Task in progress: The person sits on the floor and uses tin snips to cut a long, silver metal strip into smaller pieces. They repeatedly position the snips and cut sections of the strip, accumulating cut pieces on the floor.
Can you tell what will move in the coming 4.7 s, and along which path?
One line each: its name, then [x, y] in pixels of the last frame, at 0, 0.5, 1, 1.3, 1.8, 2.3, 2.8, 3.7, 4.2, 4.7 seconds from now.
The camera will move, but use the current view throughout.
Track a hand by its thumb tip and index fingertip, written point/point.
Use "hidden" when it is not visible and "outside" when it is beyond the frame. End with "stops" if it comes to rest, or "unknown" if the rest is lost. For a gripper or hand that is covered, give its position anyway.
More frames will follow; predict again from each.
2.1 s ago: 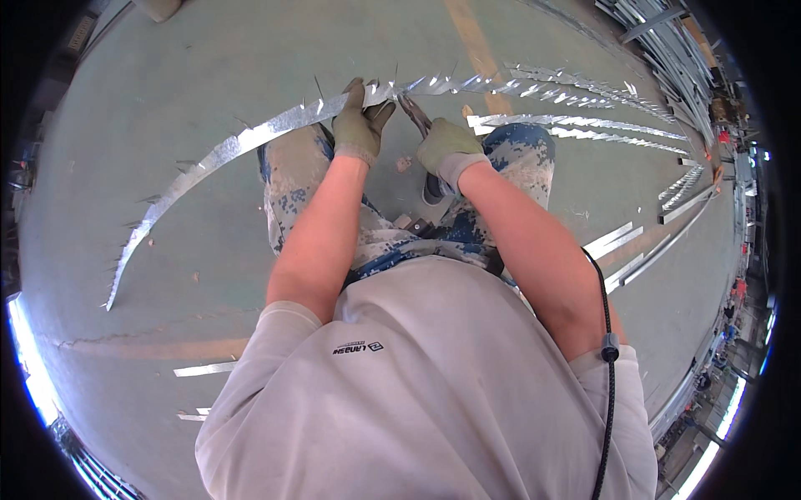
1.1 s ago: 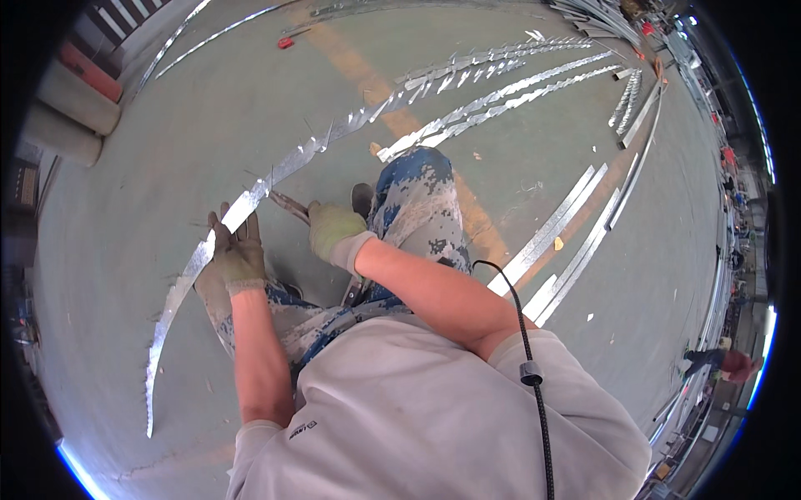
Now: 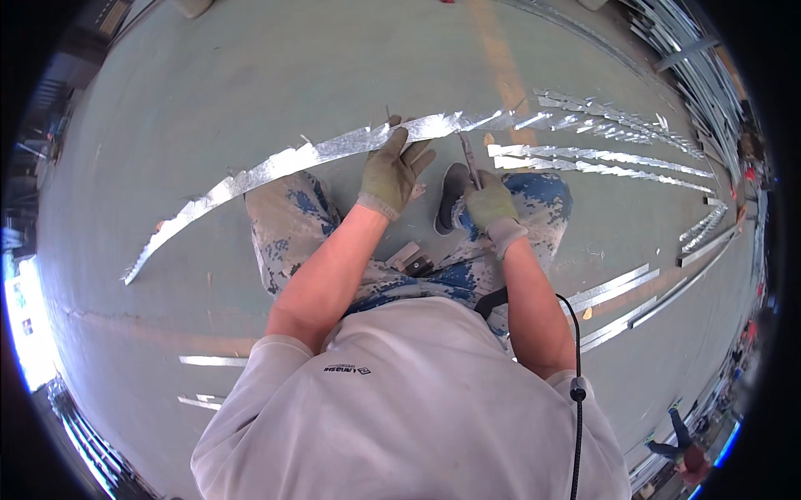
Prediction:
long serrated silver metal strip: [419, 129] [376, 141] [370, 141] [370, 143] [371, 143] [371, 146] [376, 140] [377, 140] [383, 133] [392, 131]
metal snips: [471, 161] [457, 182] [413, 183] [412, 182] [409, 181] [402, 179] [409, 181] [412, 175] [430, 161] [427, 164]
left hand: [393, 133]/[395, 118] [344, 127]/[374, 125] [348, 125]/[384, 122] [348, 126]/[385, 123] [344, 128]/[382, 123] [337, 130]/[375, 130] [343, 125]/[379, 123] [353, 124]/[383, 121] [373, 119]/[393, 117] [403, 146]/[389, 122]
right hand: [470, 185]/[473, 166] [448, 203]/[447, 198] [408, 198]/[408, 202] [404, 197]/[408, 195] [402, 196]/[413, 212] [406, 191]/[393, 221] [407, 196]/[392, 214] [401, 198]/[407, 201] [430, 187]/[444, 181] [423, 202]/[438, 180]

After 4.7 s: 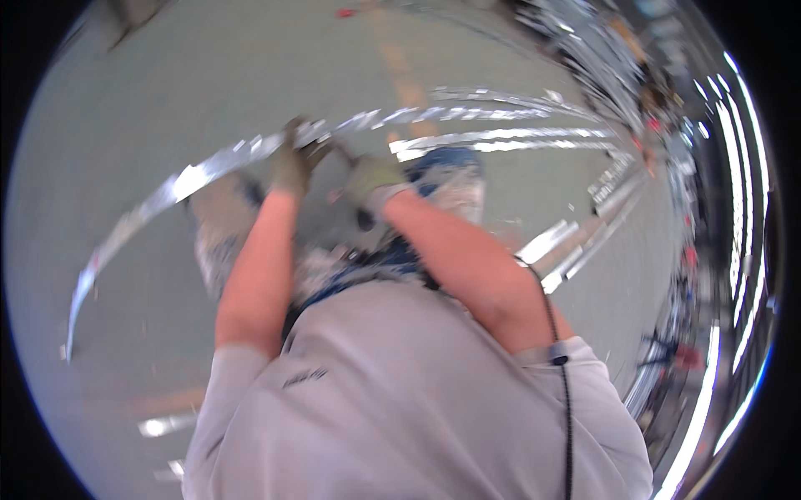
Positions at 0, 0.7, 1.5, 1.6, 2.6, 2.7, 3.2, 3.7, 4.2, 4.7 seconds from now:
long serrated silver metal strip: [309, 131] [334, 118] [321, 126] [319, 127] [301, 133] [302, 134] [302, 136] [303, 135] stops
metal snips: [345, 156] [343, 149] [396, 142] [396, 144] [343, 169] [341, 168] [338, 169] [339, 166] [334, 162] [341, 169]
left hand: [321, 143]/[305, 123] [242, 133]/[243, 123] [291, 124]/[299, 116] [285, 126]/[294, 118] [281, 115]/[305, 113] [284, 118]/[308, 116] [286, 121]/[309, 118] [286, 119]/[307, 119] stops
right hand: [348, 191]/[358, 170] [354, 175]/[358, 169] [395, 157]/[407, 160] [394, 158]/[407, 161] [346, 182]/[338, 185] [344, 183]/[337, 185] [342, 186]/[335, 191] [342, 183]/[339, 203] [342, 179]/[322, 196] [342, 184]/[332, 195]

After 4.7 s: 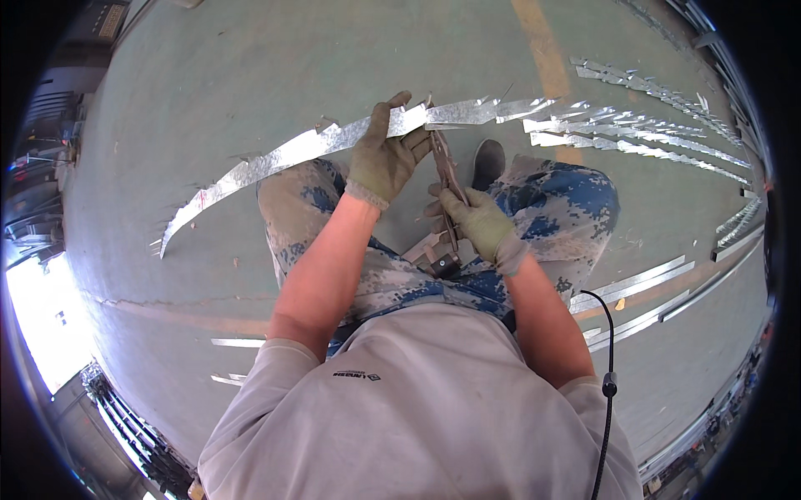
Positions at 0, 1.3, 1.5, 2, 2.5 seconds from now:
long serrated silver metal strip: [405, 121] [408, 118] [401, 113] [400, 117] [417, 109]
metal snips: [446, 169] [455, 161] [457, 147] [464, 150] [472, 149]
left hand: [379, 103]/[409, 97] [397, 103]/[419, 97] [402, 104]/[421, 96] [361, 113]/[360, 95] [322, 111]/[329, 95]
right hand: [442, 191]/[431, 195] [445, 185]/[454, 185] [452, 179]/[475, 172] [457, 186]/[474, 166] [478, 184]/[489, 176]

